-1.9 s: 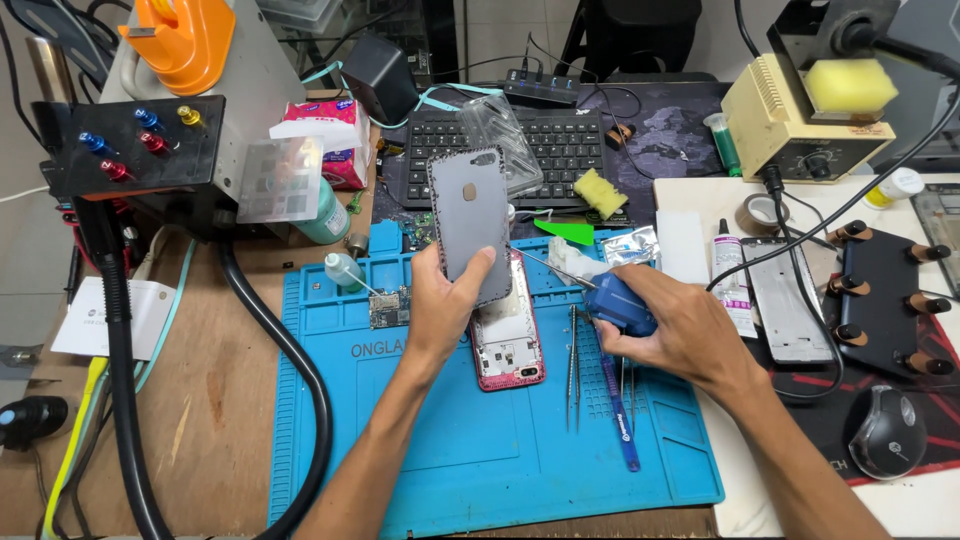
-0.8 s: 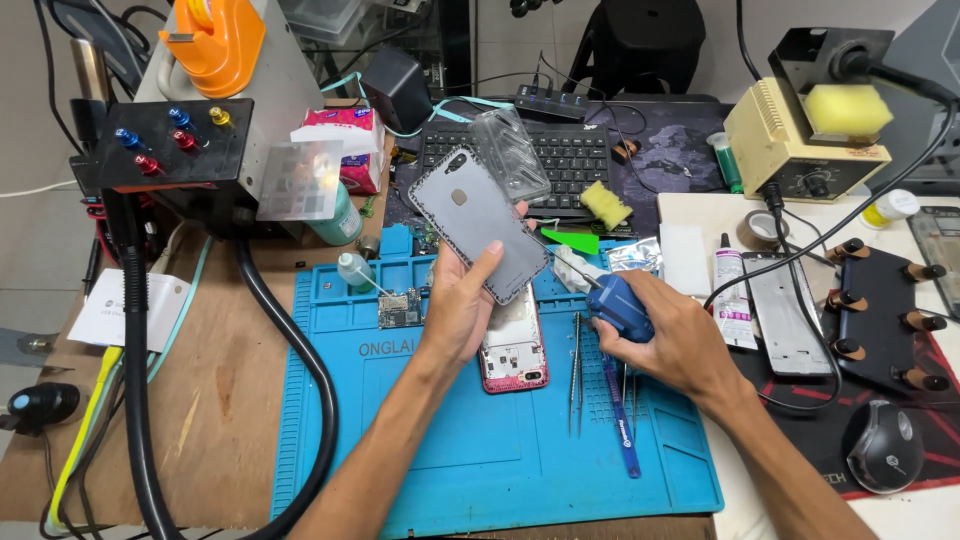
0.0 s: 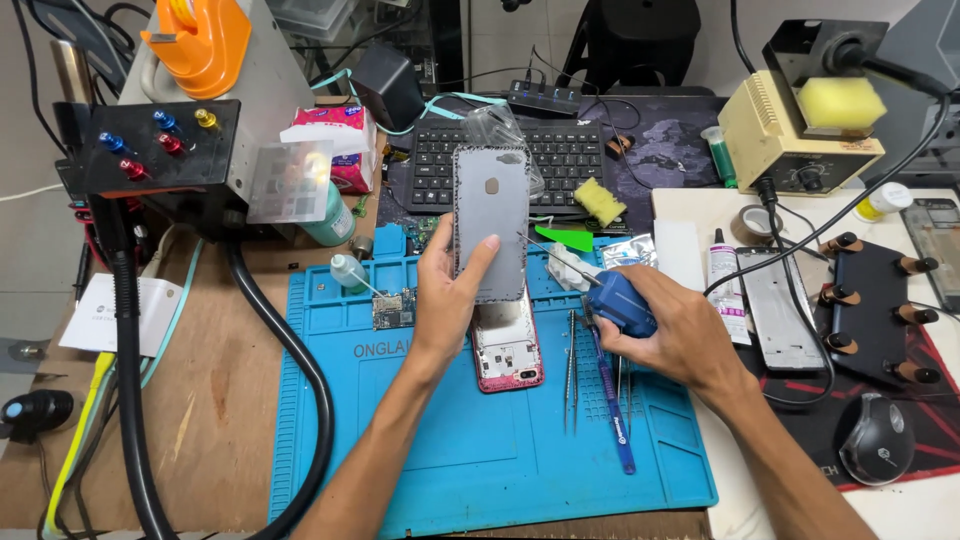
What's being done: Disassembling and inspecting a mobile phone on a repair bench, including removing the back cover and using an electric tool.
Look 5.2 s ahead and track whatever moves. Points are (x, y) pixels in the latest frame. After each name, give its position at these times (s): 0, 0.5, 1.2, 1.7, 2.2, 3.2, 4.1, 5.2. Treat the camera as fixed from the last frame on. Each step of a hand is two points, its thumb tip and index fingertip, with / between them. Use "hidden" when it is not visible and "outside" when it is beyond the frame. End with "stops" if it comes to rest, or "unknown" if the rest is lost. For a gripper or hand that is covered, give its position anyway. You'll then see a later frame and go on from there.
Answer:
gray phone back cover: (490, 224) (503, 203) (496, 235) (492, 245) (497, 236) (498, 257) (496, 241) (529, 240)
blue electric rotary tool: (621, 305) (639, 286) (599, 324) (575, 339) (575, 341) (583, 338) (594, 336) (613, 330)
left hand: (492, 234)/(486, 206) (485, 249)/(489, 211) (445, 174)/(510, 153) (424, 202)/(479, 165) (431, 201)/(475, 175) (427, 222)/(482, 186) (436, 191)/(474, 182) (454, 186)/(496, 176)
right hand: (592, 322)/(610, 271) (615, 307)/(622, 255) (573, 337)/(588, 300) (553, 354)/(570, 311) (553, 366)/(567, 314) (554, 362)/(572, 313) (570, 365)/(582, 296) (586, 358)/(600, 306)

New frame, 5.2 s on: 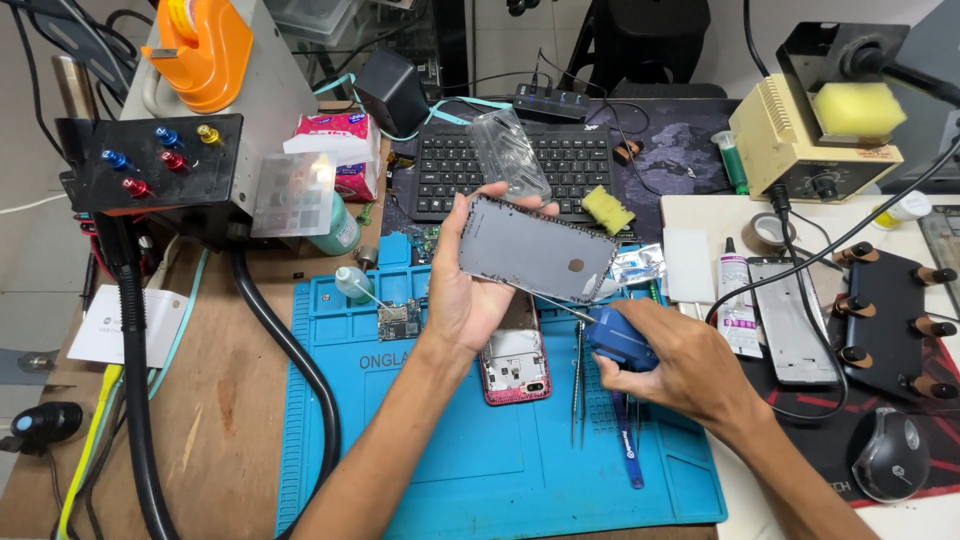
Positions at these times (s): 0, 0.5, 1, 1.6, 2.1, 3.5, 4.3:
gray phone back cover: (535, 251) (531, 248) (532, 247) (538, 248) (537, 247) (540, 251) (573, 305)
blue electric rotary tool: (619, 339) (619, 340) (615, 340) (614, 338) (611, 341) (610, 343) (651, 336)
left hand: (460, 197)/(502, 186) (454, 195)/(493, 188) (454, 198)/(490, 189) (460, 199)/(497, 193) (460, 200)/(498, 193) (465, 200)/(506, 193) (555, 256)/(565, 229)
right hand: (591, 367)/(607, 314) (592, 367)/(606, 313) (585, 371)/(602, 315) (585, 368)/(602, 315) (582, 369)/(597, 317) (585, 367)/(595, 316) (628, 348)/(610, 318)

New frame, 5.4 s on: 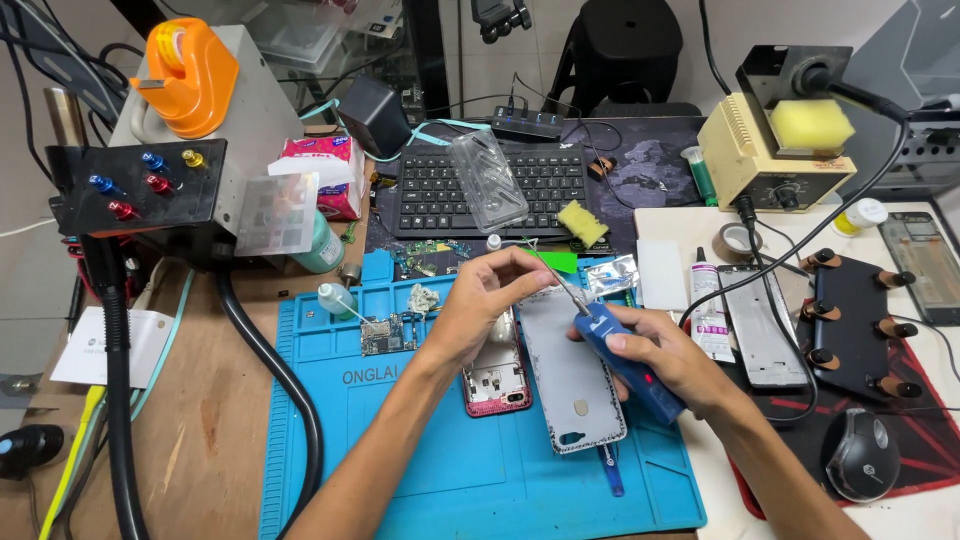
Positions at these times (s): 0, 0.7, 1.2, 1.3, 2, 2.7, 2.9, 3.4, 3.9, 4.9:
gray phone back cover: (570, 369) (578, 375) (588, 368) (599, 343) (601, 327) (550, 356) (548, 345) (532, 349) (501, 376) (478, 365)
blue electric rotary tool: (627, 363) (625, 359) (643, 359) (656, 342) (659, 335) (599, 355) (599, 344) (583, 345) (551, 362) (532, 359)
red opened phone body: (494, 355) (494, 355) (494, 355) (494, 355) (494, 355) (483, 352) (453, 345) (461, 334) stops
small phone circuit board: (387, 334) (387, 334) (387, 334) (387, 334) (387, 334) (387, 334) (390, 334) (398, 334) (406, 333) (434, 250)
left hand: (557, 278)/(558, 268) (520, 250)/(520, 246) (485, 229)/(489, 235) (515, 252)/(518, 264) (514, 280)/(516, 280) (480, 329)/(477, 276) (443, 323)/(442, 278) (454, 298)/(459, 266) (372, 340)/(398, 306) (417, 253)/(429, 225)
right hand: (612, 340)/(573, 317) (584, 366)/(570, 326) (602, 350)/(589, 332) (616, 321)/(602, 315) (631, 309)/(613, 303) (573, 335)/(556, 327) (571, 329)/(555, 319) (549, 330)/(537, 323) (509, 361)/(508, 347) (483, 343)/(489, 342)

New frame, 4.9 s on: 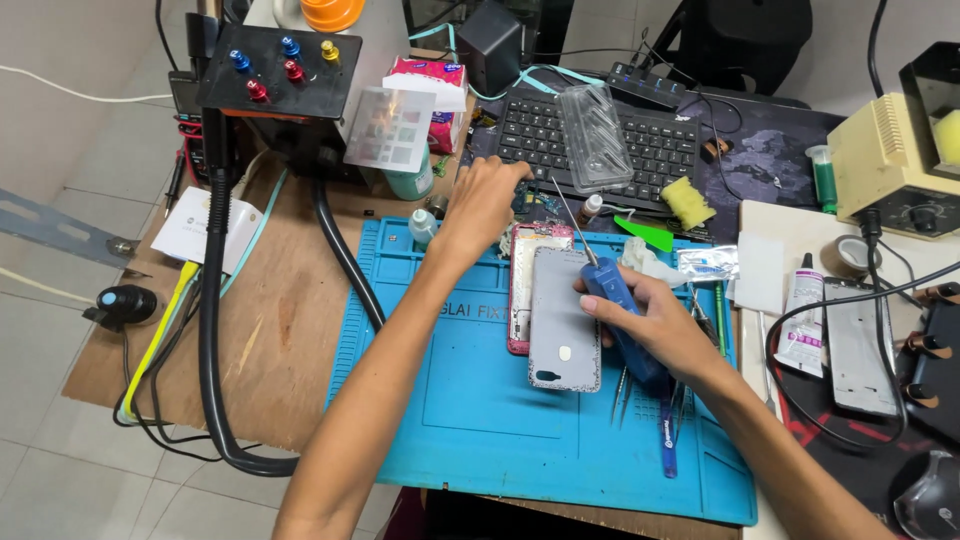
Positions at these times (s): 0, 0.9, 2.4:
gray phone back cover: (566, 320) (629, 287) (611, 224)
blue electric rotary tool: (626, 326) (707, 310) (707, 335)
left hand: (506, 199)/(525, 172) (662, 283)/(658, 275) (618, 242)/(627, 228)
right hand: (579, 298)/(579, 300) (665, 288)/(655, 278) (684, 312)/(654, 290)

